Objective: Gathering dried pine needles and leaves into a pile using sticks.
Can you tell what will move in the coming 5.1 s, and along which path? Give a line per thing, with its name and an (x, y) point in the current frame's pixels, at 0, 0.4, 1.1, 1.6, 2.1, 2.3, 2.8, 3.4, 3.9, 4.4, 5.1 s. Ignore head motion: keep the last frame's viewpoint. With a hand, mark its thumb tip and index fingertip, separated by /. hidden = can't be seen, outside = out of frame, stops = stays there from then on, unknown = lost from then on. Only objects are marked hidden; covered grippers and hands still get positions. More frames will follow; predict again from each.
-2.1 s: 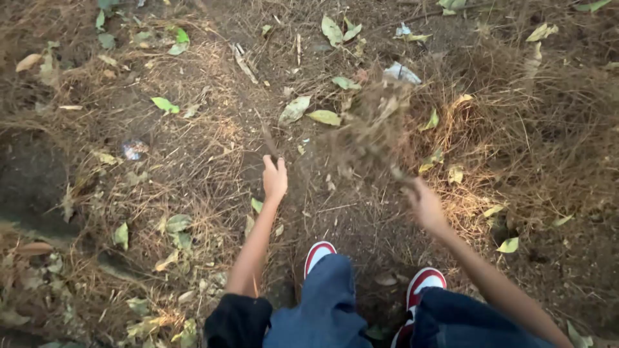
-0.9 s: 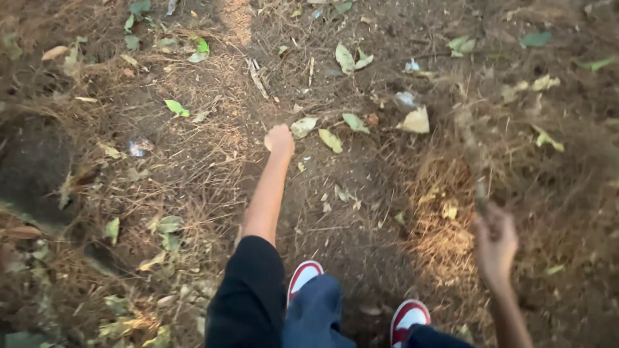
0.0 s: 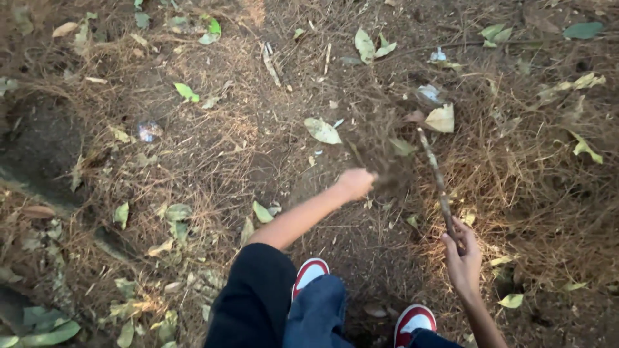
long stick with pale mottled bark: (438, 184) (387, 213) (541, 214) (433, 220) (370, 226) (368, 240) (385, 227) (383, 228) (370, 191) (354, 170) (365, 175)
short dark brown stick: (372, 179) (372, 217) (330, 187) (391, 168) (382, 214) (386, 226) (401, 253) (452, 230) (443, 219) (439, 227) (434, 224)
large heap of dried pine needles: (488, 164) (488, 164) (487, 198) stops
left hand: (368, 188)/(369, 182) (364, 226)/(367, 215) (330, 192)/(328, 177) (382, 181)/(381, 182) (375, 230)/(379, 236) (375, 239)/(381, 245) (390, 268)/(385, 252) (364, 244)/(373, 225) (350, 215)/(366, 196) (341, 188)/(353, 168) (361, 188)/(353, 189)
right hand: (445, 236)/(454, 219) (412, 252)/(410, 234) (539, 259)/(552, 242) (444, 268)/(444, 249) (381, 265)/(375, 251) (375, 267)/(371, 259) (391, 258)/(373, 255) (455, 247)/(456, 239) (445, 236)/(448, 221) (443, 243)/(444, 227) (439, 245)/(443, 227)

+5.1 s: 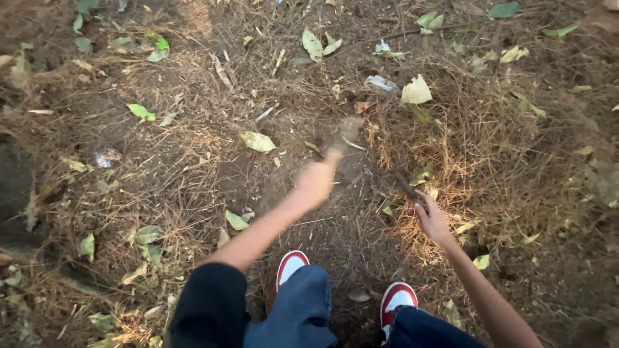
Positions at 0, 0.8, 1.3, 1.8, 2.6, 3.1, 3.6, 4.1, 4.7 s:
long stick with pale mottled bark: (339, 147) (234, 119) (358, 156) (218, 121) (311, 109) (344, 142) (257, 110) (359, 165) (228, 130)
short dark brown stick: (408, 188) (406, 187) (406, 185) (406, 187) (404, 186) (403, 192) (403, 193) (406, 193) (425, 183)
small heap of dried pine needles and leaves: hidden (205, 123) (205, 123) (196, 94) (215, 109) (215, 109) (225, 98) (212, 127) (199, 123)
crumpled white plastic scrap: (381, 84) (381, 84) (381, 84) (381, 84) (365, 56) (351, 62) stops
broad pale yellow leaf: (416, 91) (416, 91) (416, 91) (416, 91) (318, 87) (359, 115) (252, 78) (245, 88) (223, 87)
left hand: (336, 159)/(329, 163) (247, 147)/(240, 144) (334, 171)/(355, 151) (229, 148)/(216, 131) (312, 122)/(312, 122) (330, 169)/(335, 150) (266, 128)/(260, 131) (344, 182)/(350, 168) (237, 153)/(232, 149)
right hand: (415, 205)/(417, 189) (414, 206)/(415, 191) (415, 206)/(414, 191) (414, 208)/(416, 191) (413, 206)/(413, 190) (410, 210)/(410, 195) (412, 211)/(411, 197) (412, 212)/(411, 196) (431, 206)/(433, 188)

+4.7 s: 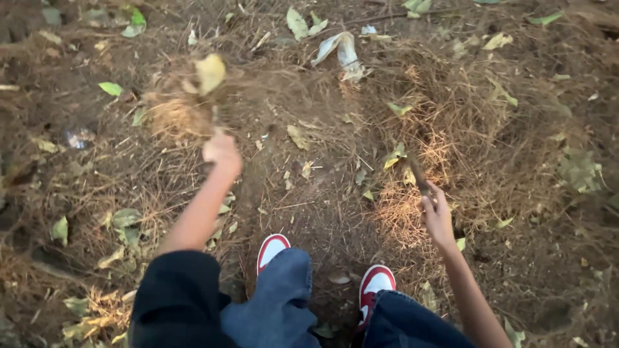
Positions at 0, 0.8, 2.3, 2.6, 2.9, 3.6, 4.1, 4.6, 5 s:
long stick with pale mottled bark: (216, 118) (268, 125) (257, 107) (388, 135) (354, 117) (298, 143) (327, 173) (335, 172) (331, 179)
short dark brown stick: (419, 177) (418, 184) (421, 181) (419, 184) (424, 178) (411, 186) (405, 191) stops
small heap of dried pine needles and leaves: (184, 111) (185, 106) (199, 100) (199, 106) stops
crumpled white plastic scrap: (339, 50) (339, 50) (248, 86) (252, 87) stops
broad pale yellow leaf: (210, 72) (207, 58) stops
left hand: (225, 143)/(220, 138) (250, 151)/(260, 131) (261, 137)/(257, 134) (347, 155)/(375, 134) (340, 135)/(348, 122) (282, 178)/(289, 153) (311, 198)/(318, 176) (312, 201)/(320, 180) (313, 205)/(321, 184)
right hand: (424, 200)/(427, 182) (420, 203)/(426, 190) (423, 203)/(427, 186) (421, 202)/(425, 187) (425, 199)/(429, 183) (415, 206)/(417, 190) (409, 211)/(413, 195) (406, 211)/(409, 197) (405, 211)/(408, 196)

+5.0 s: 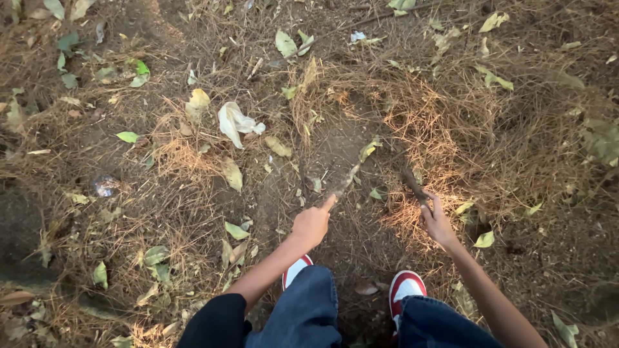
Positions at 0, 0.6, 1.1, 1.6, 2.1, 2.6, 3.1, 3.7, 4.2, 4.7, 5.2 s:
long stick with pale mottled bark: (341, 189) (353, 169) (347, 127) (221, 148) (365, 96) (254, 132) (303, 145) (235, 145) (362, 184) (350, 176) (256, 157)
short dark brown stick: (415, 187) (415, 187) (418, 187) (413, 185) (416, 191) (407, 193) (404, 193) (420, 187) (424, 179) (435, 159) (445, 167)
large heap of dried pine needles: (450, 135) (450, 135) (450, 135) (450, 135) (450, 135) (450, 135) (450, 135) (450, 135) (439, 152) (460, 154) (442, 143)
small heap of dried pine needles and leaves: (191, 153) (191, 153) (191, 153) (203, 130) (209, 134) (208, 130) (210, 127) (208, 125) (212, 136) (212, 136) (224, 139)
crumpled white plastic scrap: (236, 123) (236, 123) (236, 123) (226, 127) (236, 122) (223, 132) (215, 134) stops
left hand: (328, 217)/(332, 194) (338, 197)/(345, 172) (334, 149)/(337, 137) (229, 171)/(220, 151) (353, 110)/(356, 102) (265, 155)/(263, 153) (289, 169)/(292, 153) (239, 163)/(238, 154) (342, 212)/(349, 194) (333, 208)/(337, 188) (254, 182)/(254, 163)
right hand: (423, 207)/(423, 192) (423, 209)/(424, 193) (425, 207)/(427, 193) (422, 210)/(422, 194) (420, 210)/(422, 194) (416, 211)/(416, 197) (412, 211)/(411, 196) (427, 204)/(428, 191) (433, 197)/(437, 187) (442, 177)/(441, 163) (451, 189)/(456, 175)

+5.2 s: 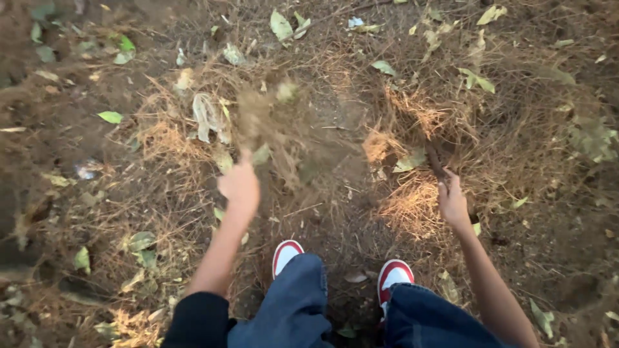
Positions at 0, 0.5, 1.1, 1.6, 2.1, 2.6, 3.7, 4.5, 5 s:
long stick with pale mottled bark: (246, 147) (328, 198) (263, 146) (311, 169) (307, 174) (296, 172) (291, 177) (285, 160) (280, 164)
short dark brown stick: (435, 162) (419, 175) (410, 170) (339, 200) (404, 153) (404, 141) (376, 141) (331, 156) (399, 103)
large heap of dried pine needles: (440, 135) (438, 142) (434, 142) (433, 155) (431, 144) (435, 150) (435, 140) (428, 143) (435, 143)
small heap of dried pine needles and leaves: (213, 126) (215, 122) (217, 124) (211, 121) (211, 121) (211, 121) (211, 121) (224, 115) (223, 123)
left hand: (243, 172)/(244, 153) (317, 211)/(318, 205) (255, 173)/(256, 161) (295, 198)/(298, 181) (294, 199)/(293, 184) (284, 197)/(280, 183) (283, 198)/(279, 186) (273, 192)/(269, 181) (269, 194)/(264, 183)
right hand: (441, 184)/(446, 171) (424, 194)/(429, 180) (419, 190)/(422, 177) (350, 215)/(340, 203) (405, 161)/(401, 167) (412, 155)/(413, 142) (383, 164)/(383, 152) (351, 177)/(348, 162) (397, 125)/(393, 112)

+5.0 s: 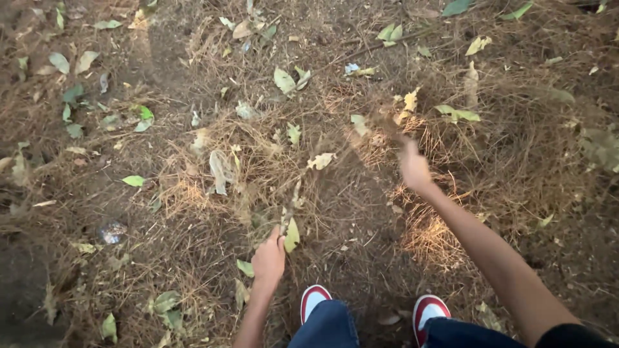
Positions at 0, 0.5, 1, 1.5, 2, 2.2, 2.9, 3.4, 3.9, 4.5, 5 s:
long stick with pale mottled bark: (290, 206) (286, 207) (287, 212) (286, 202) (288, 201) (286, 195) (295, 197) (306, 208) (306, 207) (293, 204) (289, 214)
short dark brown stick: (399, 133) (314, 214) (396, 142) (345, 166) (335, 159) (313, 189) (338, 221) (461, 144) (338, 212) (354, 210) (426, 130)
large heap of dried pine needles: (440, 169) (442, 172) (444, 172) (442, 169) (442, 169) (442, 169) (442, 169) (455, 173) (452, 173) (452, 173) (445, 171)
left hand: (282, 238)/(277, 227) (280, 235)/(273, 224) (278, 240)/(272, 228) (280, 233)/(274, 222) (279, 234)/(273, 223) (280, 230)/(273, 219) (286, 233)/(279, 222) (295, 240)/(289, 228) (295, 240)/(289, 229) (281, 237)/(275, 224) (277, 247)/(271, 235)
right hand: (400, 155)/(394, 143) (337, 223)/(327, 213) (390, 161)/(397, 148) (359, 178)/(350, 163) (345, 177)/(343, 165) (337, 198)/(321, 184) (359, 232)/(351, 219) (462, 164)/(468, 152) (365, 222)/(352, 210) (371, 229)/(362, 219) (422, 152)/(427, 141)

